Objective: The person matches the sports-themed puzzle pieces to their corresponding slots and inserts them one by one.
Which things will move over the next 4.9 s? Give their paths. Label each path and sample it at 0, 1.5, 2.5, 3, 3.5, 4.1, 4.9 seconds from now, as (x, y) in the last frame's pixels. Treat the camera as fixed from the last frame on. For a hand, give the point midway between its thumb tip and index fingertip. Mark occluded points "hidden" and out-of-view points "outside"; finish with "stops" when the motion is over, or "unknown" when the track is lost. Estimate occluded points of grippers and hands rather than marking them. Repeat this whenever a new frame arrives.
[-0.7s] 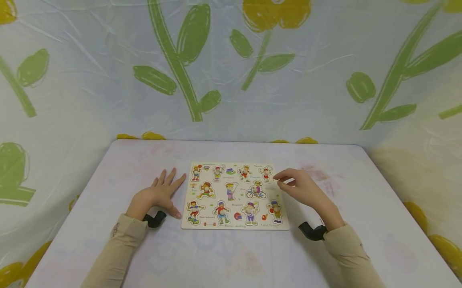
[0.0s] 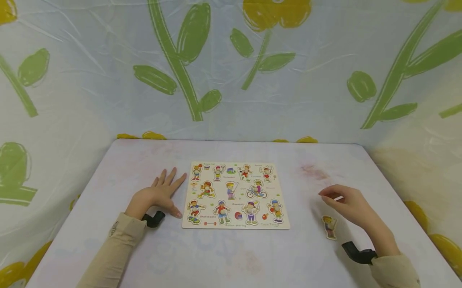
golfer boy puzzle piece: (329, 227) (328, 226) (317, 217) (308, 210) (296, 203) (278, 194) (251, 184)
right hand: (328, 198) (335, 228) (324, 218) (315, 211) (303, 204) (285, 195) (259, 185)

